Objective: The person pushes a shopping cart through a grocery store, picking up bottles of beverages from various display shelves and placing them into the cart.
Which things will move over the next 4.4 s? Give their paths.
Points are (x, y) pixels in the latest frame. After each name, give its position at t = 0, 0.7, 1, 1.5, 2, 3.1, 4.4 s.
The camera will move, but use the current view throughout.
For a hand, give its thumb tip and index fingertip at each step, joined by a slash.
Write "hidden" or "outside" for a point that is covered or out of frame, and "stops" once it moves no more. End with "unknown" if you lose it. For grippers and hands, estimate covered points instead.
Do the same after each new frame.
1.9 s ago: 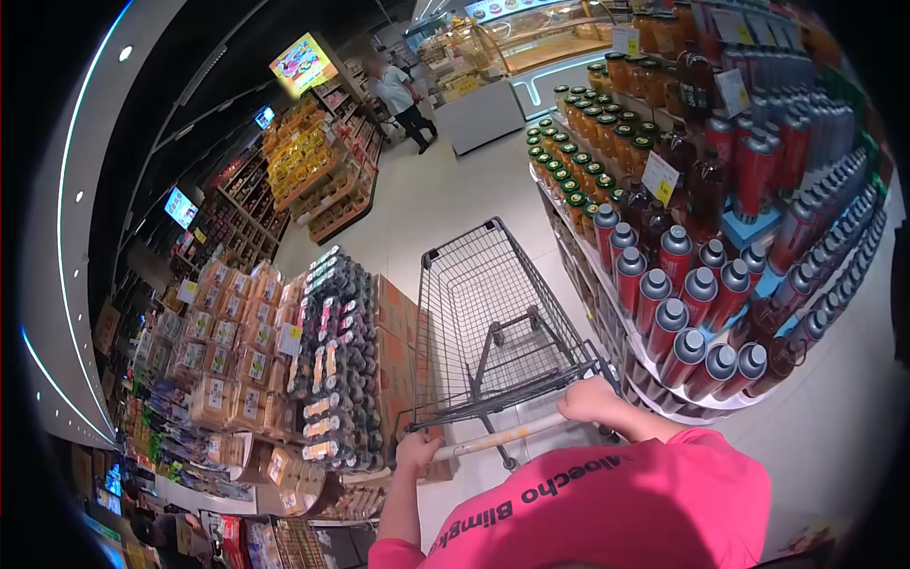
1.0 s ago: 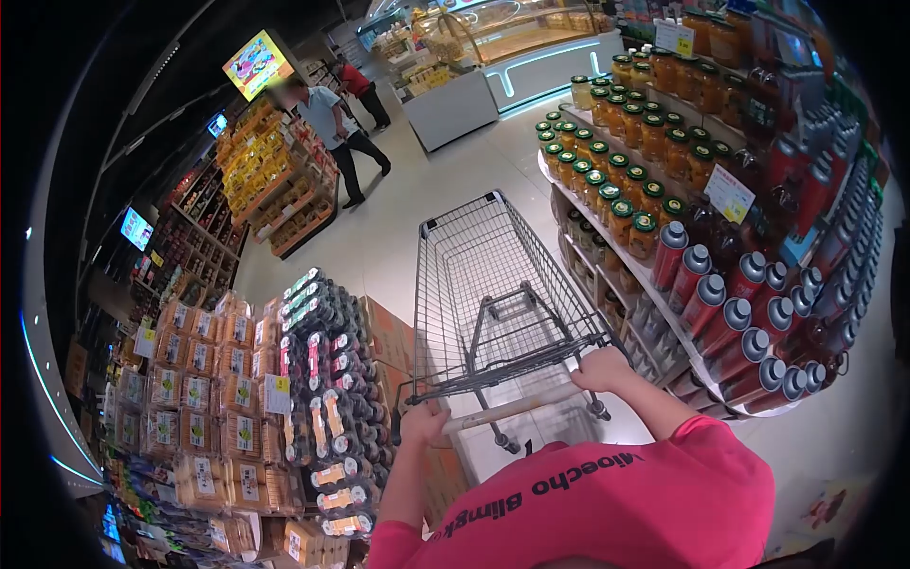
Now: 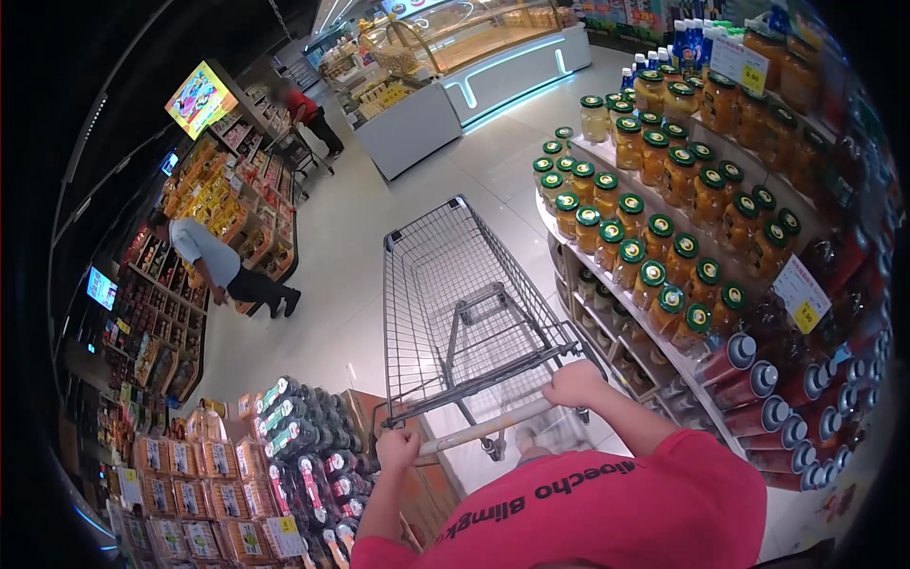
metal wire shopping cart: (466, 310) (446, 188) (454, 161) (455, 129) (474, 107) (518, 86) (560, 68)
left hand: (417, 433)/(412, 443) (389, 267)/(383, 278) (395, 224)/(388, 232) (403, 176)/(397, 182) (428, 141)/(422, 146) (484, 101)/(479, 104) (527, 78)/(522, 80)
right hand: (548, 391)/(567, 394) (483, 245)/(501, 257) (477, 207)/(490, 219) (467, 165)/(475, 175) (483, 136)/(490, 145) (527, 106)/(531, 112) (558, 83)/(560, 88)

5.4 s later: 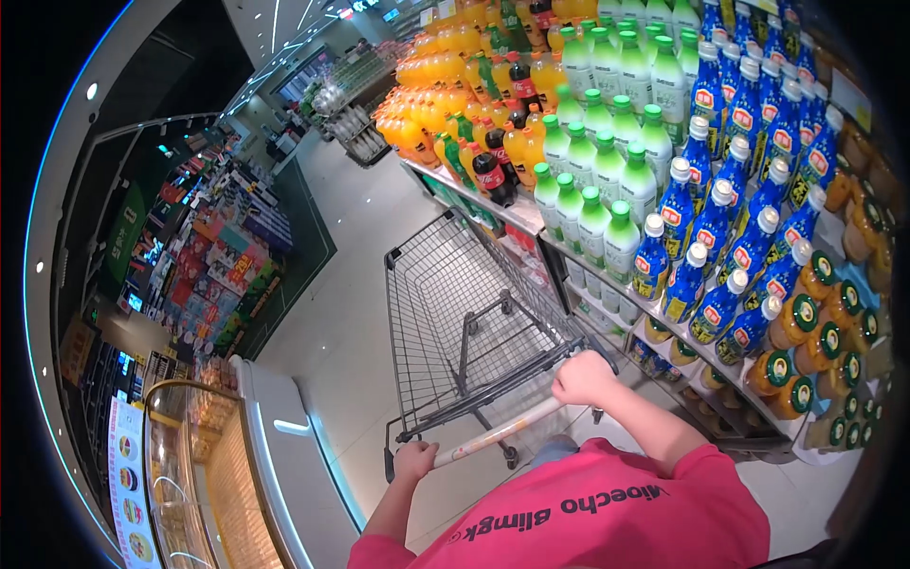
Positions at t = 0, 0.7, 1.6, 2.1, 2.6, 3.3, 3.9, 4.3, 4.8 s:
metal wire shopping cart: (469, 324) (461, 312) (452, 316) (452, 324) (456, 341) (464, 337) (459, 327) stops
left hand: (436, 446)/(431, 456) (448, 410)/(449, 426) (274, 504)/(330, 503) (375, 548)/(372, 558) (397, 517)/(399, 534) (521, 385)/(520, 353) (517, 375)/(517, 357) stops
right hand: (560, 385)/(574, 385) (556, 343)/(566, 346) (559, 353)/(569, 359) (561, 371)/(572, 376) (564, 369)/(576, 376) (570, 357)/(581, 362) (561, 345)/(572, 352) stops

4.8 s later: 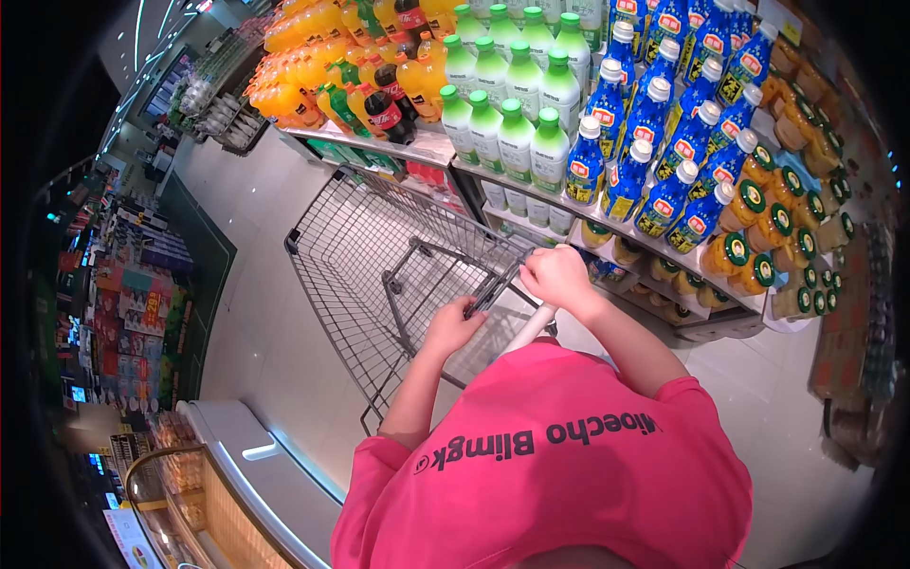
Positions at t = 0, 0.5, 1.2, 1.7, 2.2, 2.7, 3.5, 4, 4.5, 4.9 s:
metal wire shopping cart: (402, 282) (399, 282) (386, 284) (377, 283) (337, 282) (305, 266) (303, 235) (306, 231) (290, 233) (287, 232)
left hand: (485, 314)/(473, 302) (478, 311)/(463, 311) (463, 313)/(444, 310) (460, 315)/(445, 311) (435, 301)/(422, 300) (383, 279)/(378, 278) (374, 262)/(362, 265) (370, 261)/(360, 264) (349, 266)/(343, 270) (343, 267)/(336, 271)
right hand: (526, 270)/(539, 274) (516, 269)/(529, 272) (498, 265)/(508, 267) (496, 266)/(509, 268) (468, 256)/(482, 256) (413, 234)/(425, 236) (394, 222)/(408, 223) (394, 224)/(404, 225) (371, 233)/(382, 234) (361, 232)/(372, 233)

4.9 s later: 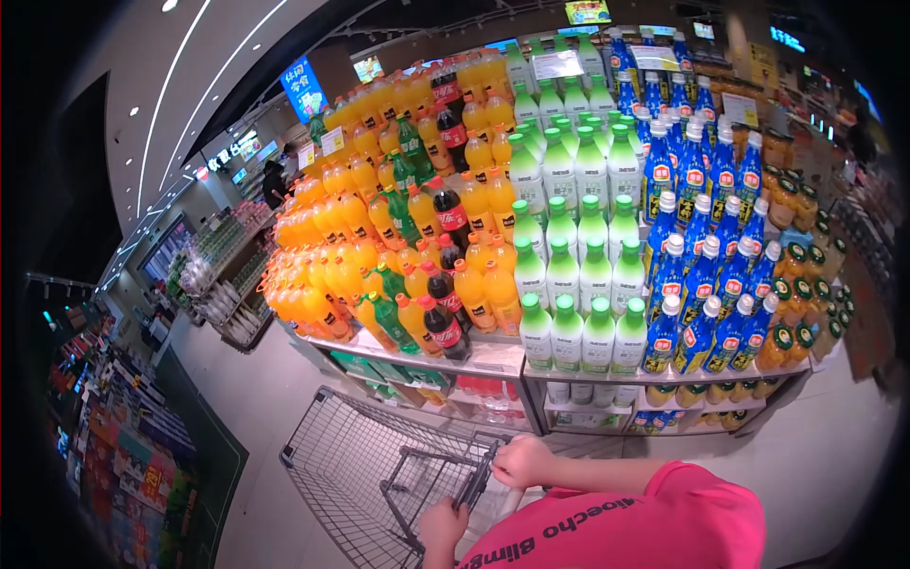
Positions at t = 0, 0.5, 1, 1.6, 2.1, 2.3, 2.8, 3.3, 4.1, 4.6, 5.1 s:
metal wire shopping cart: (387, 477) (402, 471) (401, 468) (405, 468) (408, 470) (414, 469) (415, 458) (420, 450) (438, 447) (438, 452) (468, 441)
right hand: (495, 470)/(507, 468) (486, 471)/(496, 468) (481, 471)/(491, 468) (482, 469)/(490, 467) (486, 469)/(495, 468) (491, 471)/(499, 470) (501, 473)/(508, 470) (501, 467)/(510, 464) (506, 466)/(510, 464) (508, 471)/(511, 467) (556, 429)/(561, 428)

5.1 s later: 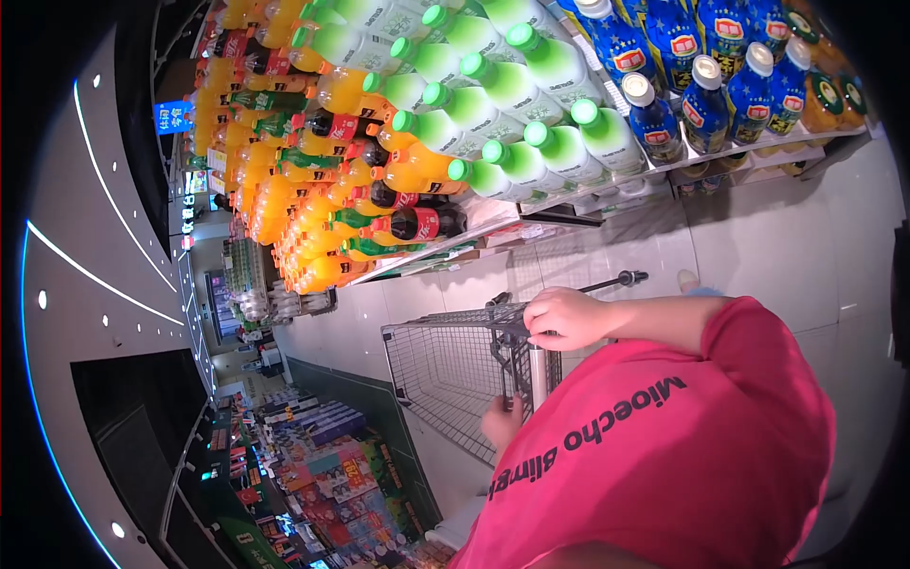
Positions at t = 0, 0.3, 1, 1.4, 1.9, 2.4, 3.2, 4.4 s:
metal wire shopping cart: (466, 377) (475, 363) (438, 375) (424, 380) (433, 381) stops
left hand: (517, 394)/(509, 402) (517, 394)/(508, 401) (512, 391)/(504, 403) (507, 388)/(501, 402) (508, 369)/(495, 372) (501, 287)/(484, 278) (467, 167)/(421, 151) (457, 195)/(431, 198)
right hand: (538, 342)/(546, 334) (551, 343)/(545, 331) (526, 346)/(526, 342) (521, 341)/(521, 336) (534, 295)/(521, 291) (582, 174)/(574, 172) (492, 156)/(474, 135) (496, 159)/(494, 158)

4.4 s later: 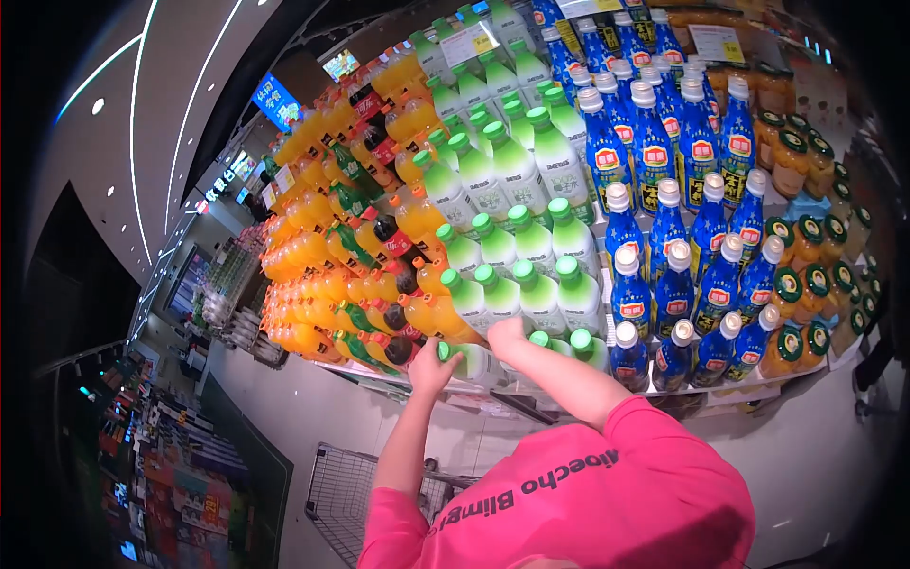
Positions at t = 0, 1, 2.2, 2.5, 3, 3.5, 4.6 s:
white and green drink bottle with green cap: (472, 364) (343, 462) (415, 522) (419, 517) (424, 494) (449, 488) (458, 502)
left hand: (461, 357)/(440, 349) (303, 441)/(291, 451) (395, 509)/(380, 517) (399, 503)/(385, 510) (412, 481)/(397, 487) (442, 485)/(429, 484) (458, 489)/(451, 489)

